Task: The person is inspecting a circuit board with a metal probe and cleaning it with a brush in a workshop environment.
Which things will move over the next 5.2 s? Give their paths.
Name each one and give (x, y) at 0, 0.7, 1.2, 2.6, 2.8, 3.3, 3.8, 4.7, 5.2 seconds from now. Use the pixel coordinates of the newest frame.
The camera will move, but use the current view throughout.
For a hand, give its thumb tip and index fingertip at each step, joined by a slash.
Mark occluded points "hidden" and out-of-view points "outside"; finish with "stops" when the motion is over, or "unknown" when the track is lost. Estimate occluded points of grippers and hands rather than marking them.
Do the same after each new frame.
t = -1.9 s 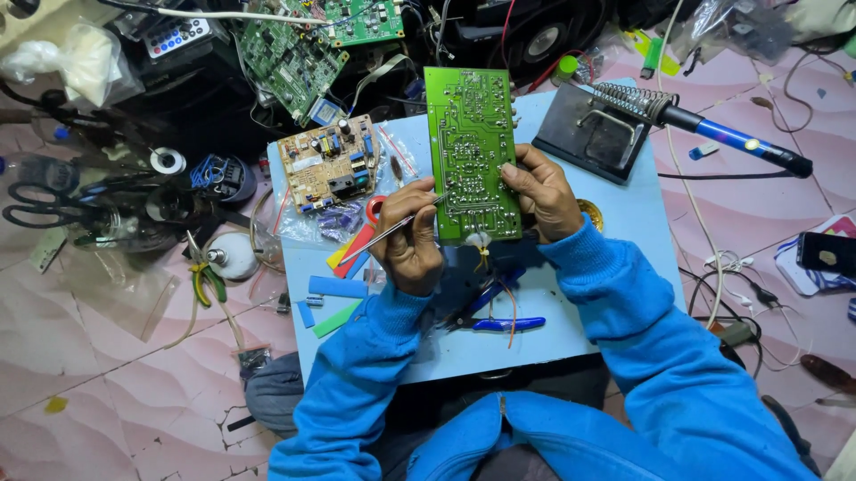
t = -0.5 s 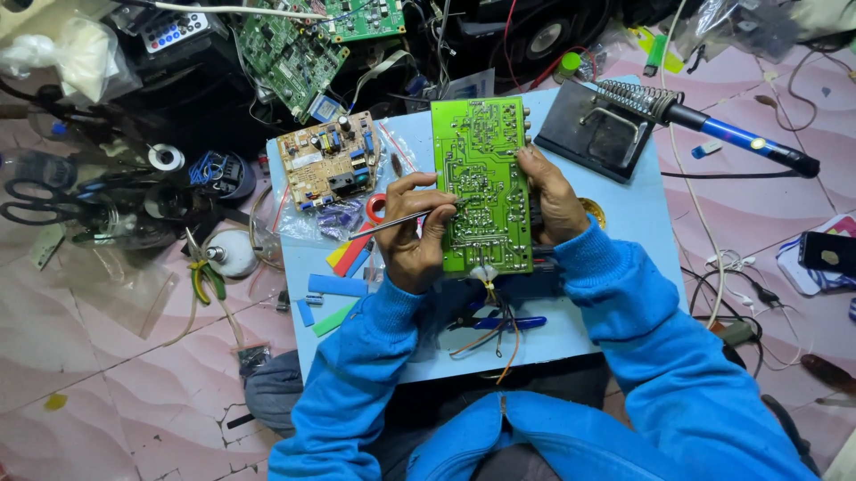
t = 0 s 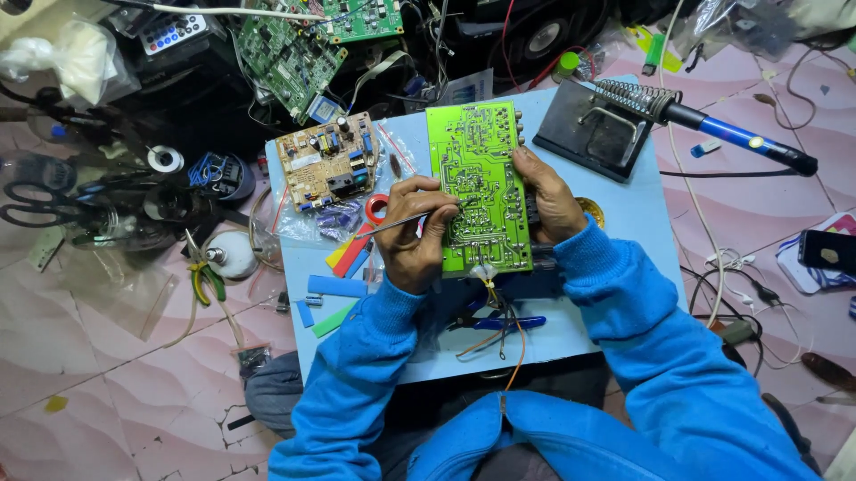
thin metal probe: (401, 222) (418, 222) (394, 225) (385, 212) (385, 212) (385, 213) (385, 213) (406, 221) (404, 224)
left hand: (456, 204)/(457, 203) (456, 208)/(459, 207) (445, 205)/(448, 203) (436, 195)/(438, 195) (436, 196)/(438, 196) (435, 197)/(439, 199) (438, 197)/(440, 199) (454, 205)/(453, 205) (452, 207)/(453, 202)
right hand: (524, 153)/(503, 142) (525, 156)/(511, 132) (529, 155)/(503, 147) (524, 151)/(497, 166) stops

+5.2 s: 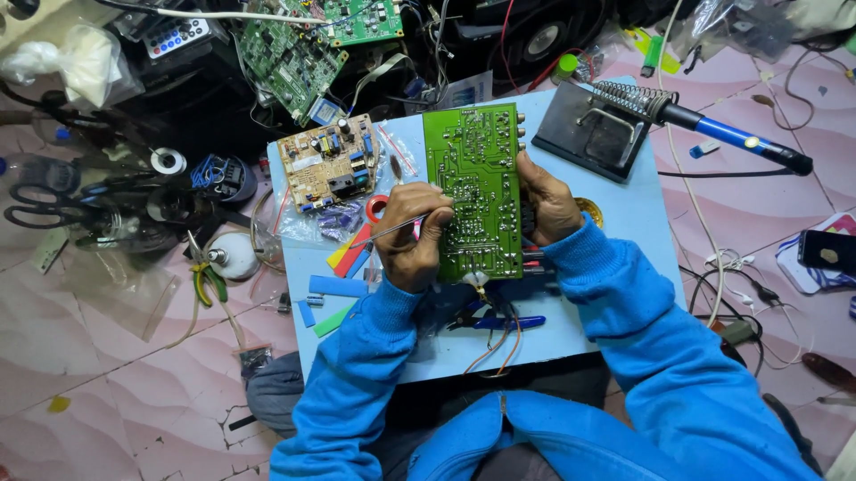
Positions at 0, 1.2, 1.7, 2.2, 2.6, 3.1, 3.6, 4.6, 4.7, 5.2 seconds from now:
thin metal probe: (403, 224) (392, 214) (408, 218) (401, 215) (391, 198) (419, 220) (428, 222) (430, 226) (430, 226) (402, 208)
left hand: (451, 207)/(451, 203) (435, 195)/(435, 194) (445, 200)/(444, 194) (434, 198)/(434, 191) (422, 179)/(423, 176) (462, 205)/(459, 197) (462, 210)/(463, 202) (470, 215)/(473, 211) (471, 214)/(472, 211) (445, 190)/(442, 187)
right hand: (523, 149)/(498, 169) (516, 154)/(486, 162) (516, 162)/(491, 149) (514, 156)/(493, 135) (480, 180)/(487, 155) (529, 172)/(512, 131) (524, 174)/(504, 141) (516, 180)/(496, 140) (515, 181)/(494, 142) (487, 182)/(493, 144)

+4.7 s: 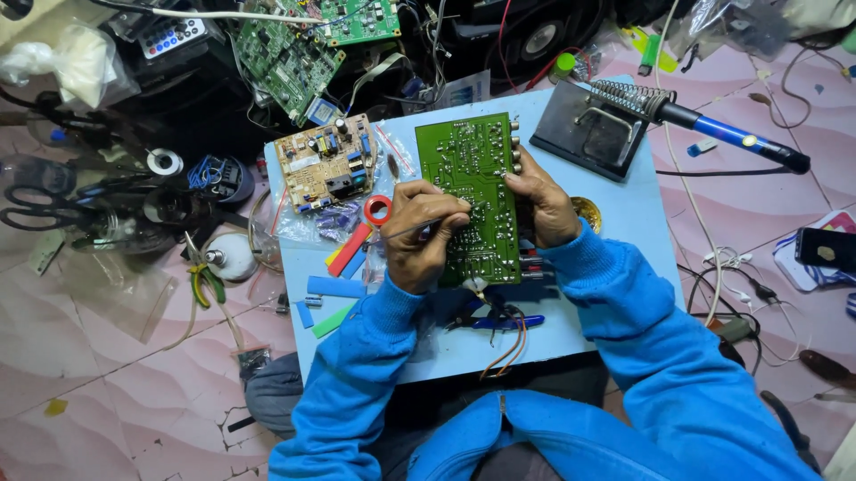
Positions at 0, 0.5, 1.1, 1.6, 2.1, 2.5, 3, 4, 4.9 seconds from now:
thin metal probe: (428, 224) (400, 207) (412, 200) (417, 207) (430, 236) (435, 231) stops
left hand: (469, 213)/(470, 209) (442, 188)/(440, 186) (454, 192)/(452, 190) (458, 196)/(459, 194) (477, 219)/(476, 210) (479, 220)/(482, 214) (472, 207)/(464, 203) stops
right hand: (513, 180)/(492, 141) (485, 180)/(490, 142) (493, 170)/(499, 149) (513, 156)/(499, 146) (517, 148)/(501, 160) (518, 152)/(487, 137) (503, 171)/(478, 152) stops

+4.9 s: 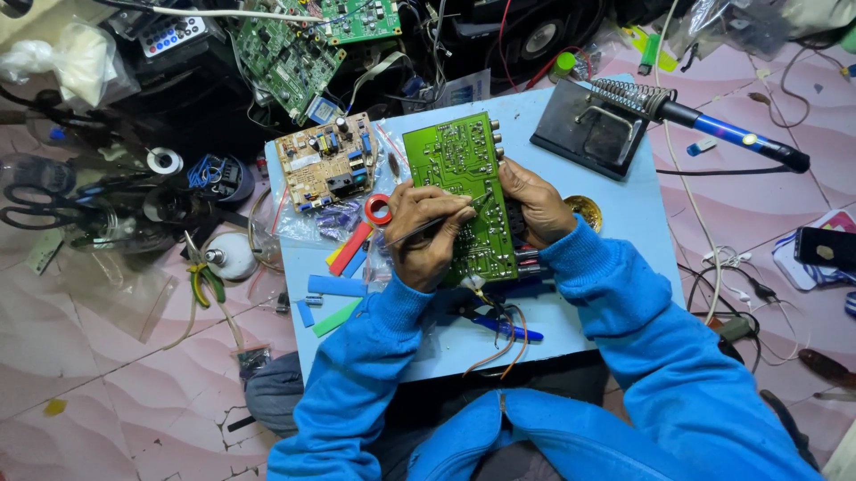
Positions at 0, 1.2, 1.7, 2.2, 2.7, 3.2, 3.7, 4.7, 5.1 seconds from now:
green circuit board: (460, 199) (463, 195) (462, 194) (463, 195) (461, 193) (463, 193) (463, 192) (481, 179) (474, 177)
thin metal probe: (433, 224) (428, 226) (426, 225) (426, 223) (424, 226) (427, 226) (426, 224) (401, 209) (427, 221)
left hand: (474, 206)/(466, 204) (475, 210)/(467, 212) (474, 210)/(466, 212) (473, 213)/(465, 216) (470, 210)/(464, 212) (475, 211)/(467, 213) (471, 209)/(465, 211) (441, 192)/(438, 197) (471, 204)/(467, 202)
right hand: (502, 167)/(477, 152) (508, 161)/(480, 152) (509, 160)/(481, 150) (510, 162)/(482, 152) (511, 160)/(483, 147) (511, 160)/(485, 146) (511, 161)/(485, 146) (503, 164)/(496, 151) (498, 160)/(492, 144)

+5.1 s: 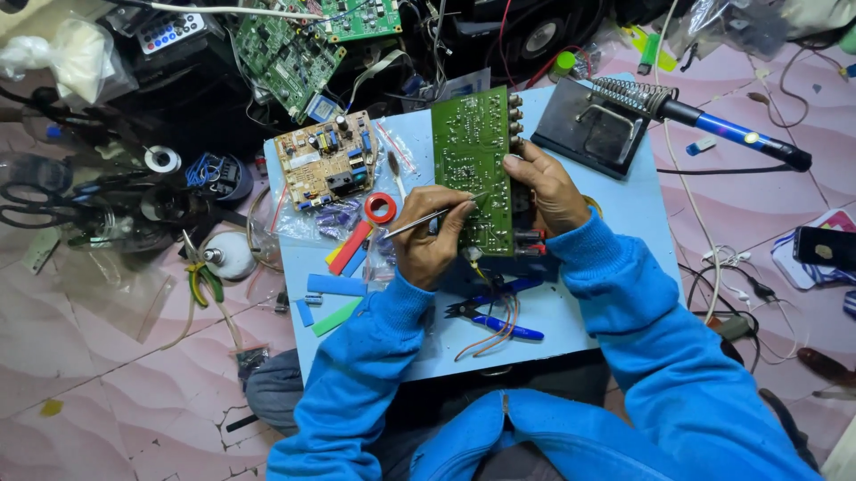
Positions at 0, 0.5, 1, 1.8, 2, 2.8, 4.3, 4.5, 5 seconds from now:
thin metal probe: (428, 218) (440, 227) (435, 228) (439, 235) stops
left hand: (472, 201)/(468, 199) (483, 210)/(478, 206) (478, 213)/(475, 210) (488, 215)/(484, 209) stops

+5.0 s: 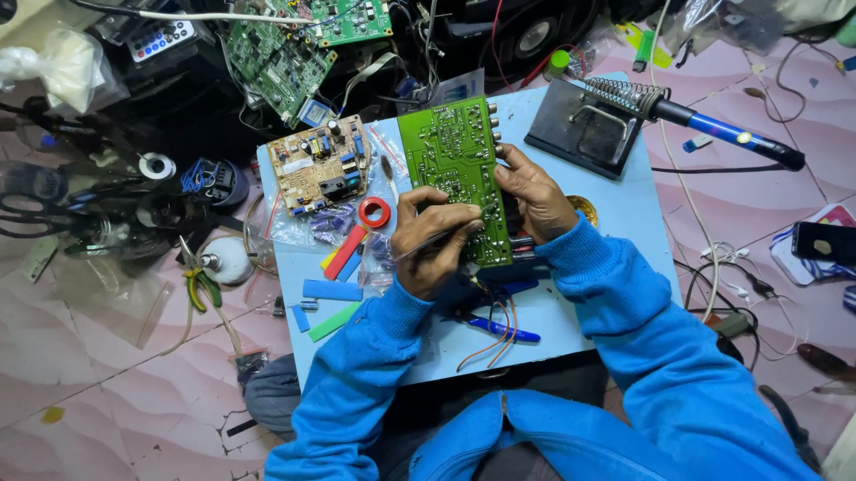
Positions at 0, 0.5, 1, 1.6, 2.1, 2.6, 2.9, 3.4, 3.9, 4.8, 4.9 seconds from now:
green circuit board: (455, 183) (456, 182) (457, 184) (458, 181) (458, 179) (458, 180) (458, 181) (465, 199) (470, 185) (463, 214) (464, 218)
thin metal probe: (433, 240) (431, 238) (430, 236) (420, 228) (421, 226) (430, 230) (411, 223) (395, 210) (433, 252) (417, 233) (419, 238)
left hand: (482, 218)/(482, 212) (480, 219)/(479, 213) (478, 216)/(477, 213) (471, 218)/(470, 217) (468, 216)/(467, 217) (475, 220)/(474, 217) (460, 209)/(457, 207) (434, 191)/(432, 193) (482, 224)/(476, 213) (460, 206)/(453, 200) (468, 209)/(461, 204)
right hand: (494, 160)/(480, 146) (495, 161)/(483, 144) (497, 161)/(482, 145) (498, 155)/(485, 143) (494, 154)/(486, 143) (496, 155)/(488, 145) (502, 156)/(490, 145) (483, 176)/(486, 171) (508, 175)/(497, 159) (498, 173)/(475, 173) (500, 174)/(476, 160)

